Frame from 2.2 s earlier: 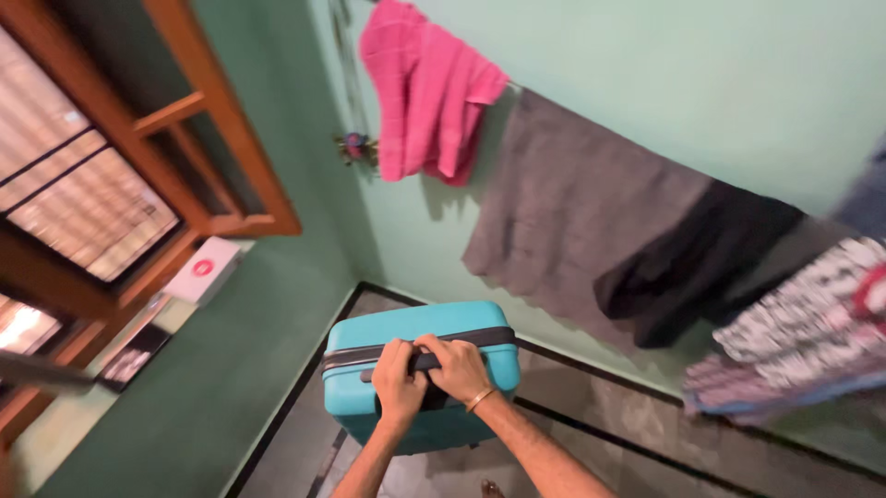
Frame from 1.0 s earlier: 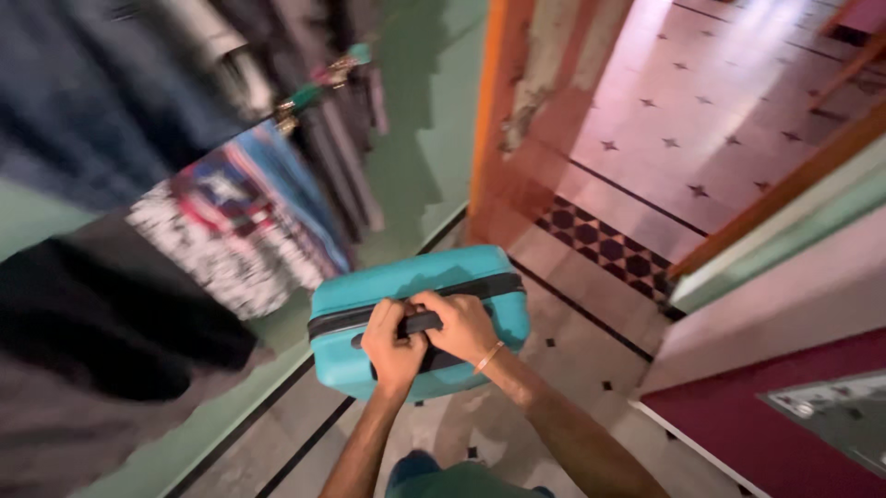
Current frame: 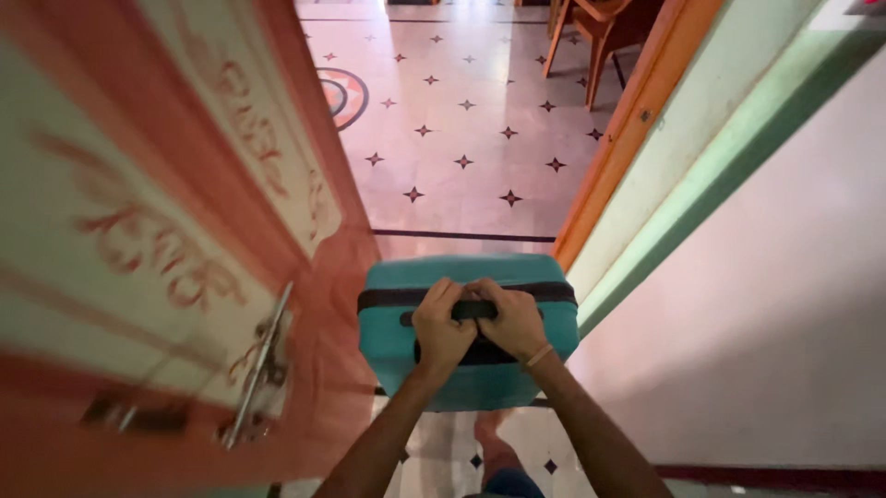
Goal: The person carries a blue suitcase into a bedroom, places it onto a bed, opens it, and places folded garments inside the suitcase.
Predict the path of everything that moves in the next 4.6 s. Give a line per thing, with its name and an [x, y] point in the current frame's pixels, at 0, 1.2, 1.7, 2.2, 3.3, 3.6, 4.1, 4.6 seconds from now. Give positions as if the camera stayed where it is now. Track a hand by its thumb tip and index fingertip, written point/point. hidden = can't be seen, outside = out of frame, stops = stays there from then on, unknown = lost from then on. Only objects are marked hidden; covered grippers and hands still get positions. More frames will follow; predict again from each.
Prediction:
turquoise hard-shell suitcase: [468, 329] [496, 26] outside outside outside outside outside outside
left hand: [466, 303]/[462, 296] [496, 15]/[497, 5] outside outside outside outside outside outside
right hand: [476, 308]/[470, 287] [500, 20]/[500, 9] outside outside outside outside outside outside

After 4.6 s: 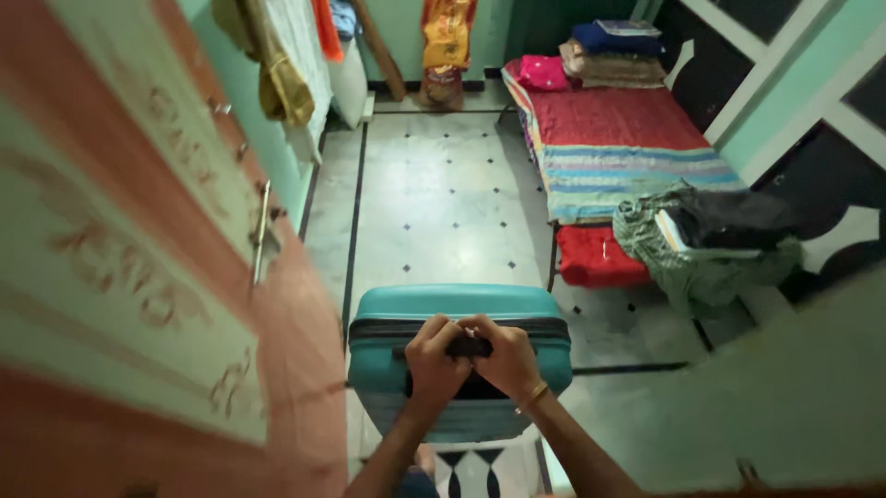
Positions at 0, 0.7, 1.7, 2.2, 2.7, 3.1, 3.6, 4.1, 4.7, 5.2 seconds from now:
turquoise hard-shell suitcase: [460, 360] [487, 131] [555, 25] [593, 19] [622, 22] [622, 41] [627, 29] [623, 52] [621, 60] [621, 42]
left hand: [460, 345]/[461, 333] [492, 118]/[493, 112] [558, 22]/[562, 13] [593, 14]/[600, 6] [618, 19]/[625, 13] [619, 36]/[627, 32] [621, 30]/[638, 24] [621, 45]/[637, 42] [621, 40]/[633, 41] [611, 32]/[615, 25]
right hand: [471, 344]/[461, 320] [494, 129]/[493, 113] [563, 30]/[565, 18] [602, 27]/[605, 13] [623, 33]/[628, 21] [624, 52]/[631, 43] [622, 34]/[634, 29] [622, 61]/[640, 66] [622, 77]/[621, 83] [621, 58]/[626, 70]

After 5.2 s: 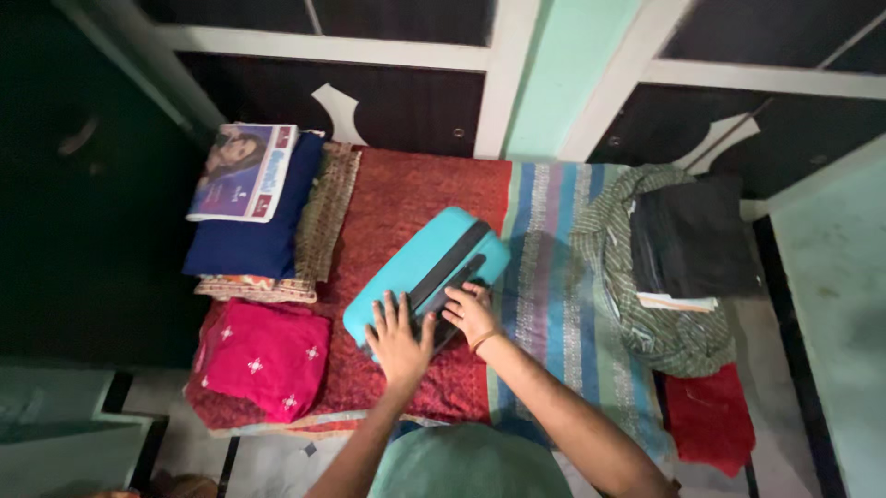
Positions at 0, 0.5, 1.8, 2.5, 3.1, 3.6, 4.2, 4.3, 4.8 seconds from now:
turquoise hard-shell suitcase: [426, 284] [438, 290] [498, 314] [499, 324] stops
left hand: [431, 316]/[400, 293] [492, 357]/[474, 311] [499, 338]/[488, 306] [508, 340]/[502, 311] [506, 339]/[499, 310] [508, 337]/[500, 307] [482, 375]/[477, 360] [479, 380]/[469, 356] [478, 377]/[464, 353]
right hand: [452, 292]/[464, 284] [483, 278]/[504, 252] [570, 313]/[573, 300] [573, 315]/[567, 309] [507, 308]/[521, 285] [508, 305]/[520, 282] [513, 348]/[521, 322] [511, 356]/[519, 329] [511, 361]/[517, 336]

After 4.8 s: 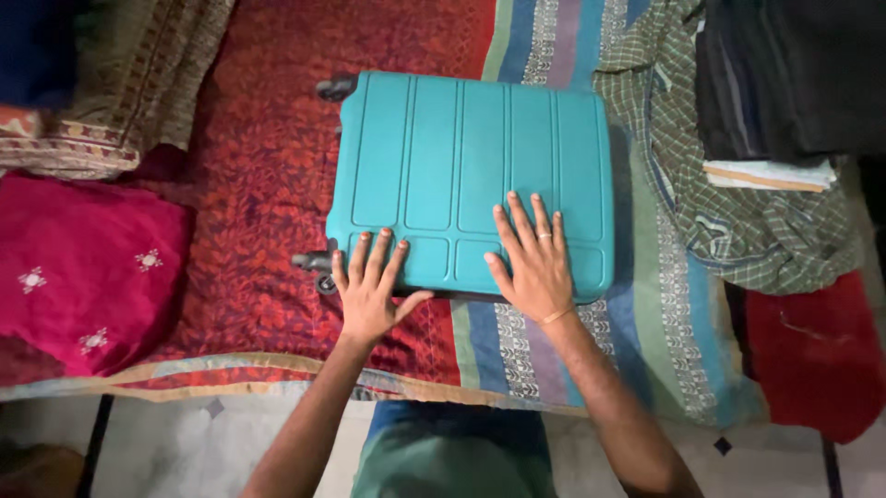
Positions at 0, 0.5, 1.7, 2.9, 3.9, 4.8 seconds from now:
turquoise hard-shell suitcase: [471, 187] [467, 230] [471, 230] [480, 193] [469, 193] [472, 213]
left hand: [428, 290]/[400, 244] [433, 297]/[405, 265] [458, 265]/[429, 208] [493, 123]/[479, 86] [495, 124]/[483, 80] [494, 122]/[483, 80]
right hand: [488, 256]/[499, 207] [481, 277]/[496, 240] [489, 267]/[511, 215] [500, 102]/[512, 112] [453, 104]/[455, 115] [600, 155]/[593, 170]

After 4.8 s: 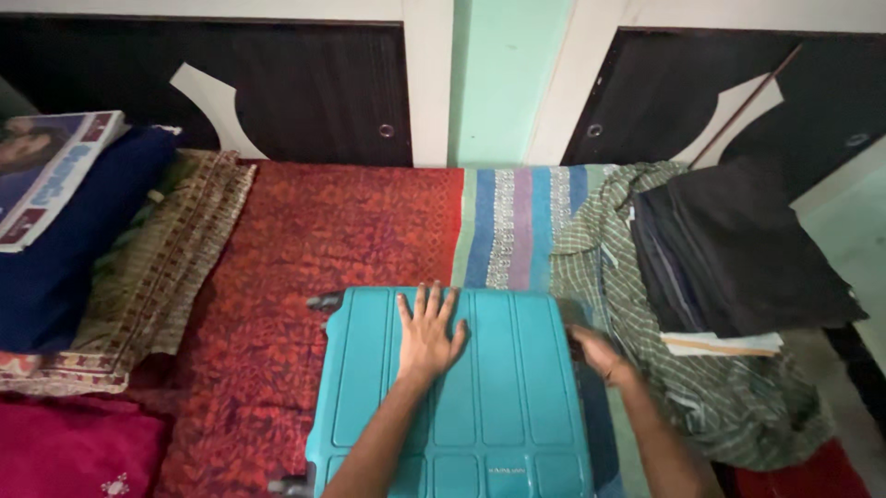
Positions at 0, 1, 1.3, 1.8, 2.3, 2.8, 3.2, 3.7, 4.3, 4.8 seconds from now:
left hand: [463, 322]/[451, 286] [379, 315]/[339, 280] [314, 310]/[333, 312] [327, 317]/[331, 306] [325, 322]/[321, 321] [340, 313]/[349, 304] [344, 308]/[350, 304] [333, 317]/[340, 308] [313, 362]/[320, 355] [303, 486]/[303, 475]
right hand: [567, 323]/[563, 333] [575, 400]/[574, 381] [578, 361]/[561, 358] [560, 312]/[545, 326] [474, 302]/[489, 283] [363, 347]/[370, 298] stops

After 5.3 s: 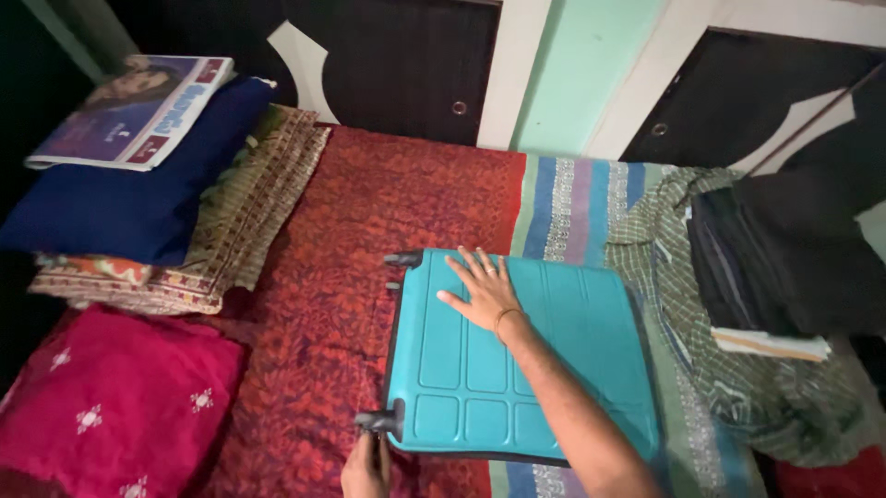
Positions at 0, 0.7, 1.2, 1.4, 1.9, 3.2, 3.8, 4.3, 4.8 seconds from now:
left hand: [384, 436]/[375, 427] [389, 406]/[380, 400] [375, 428]/[375, 423] [371, 426]/[367, 432] [372, 458]/[371, 449] [356, 448]/[361, 428] [370, 458]/[378, 442] [364, 471]/[369, 454] outside/[460, 478]
right hand: [440, 296]/[451, 256] [471, 356]/[481, 296] [472, 382]/[482, 313] [485, 405]/[501, 316] [496, 431]/[497, 325] [491, 459]/[487, 351] [492, 458]/[484, 351] [494, 462]/[487, 353] [494, 466]/[480, 356]

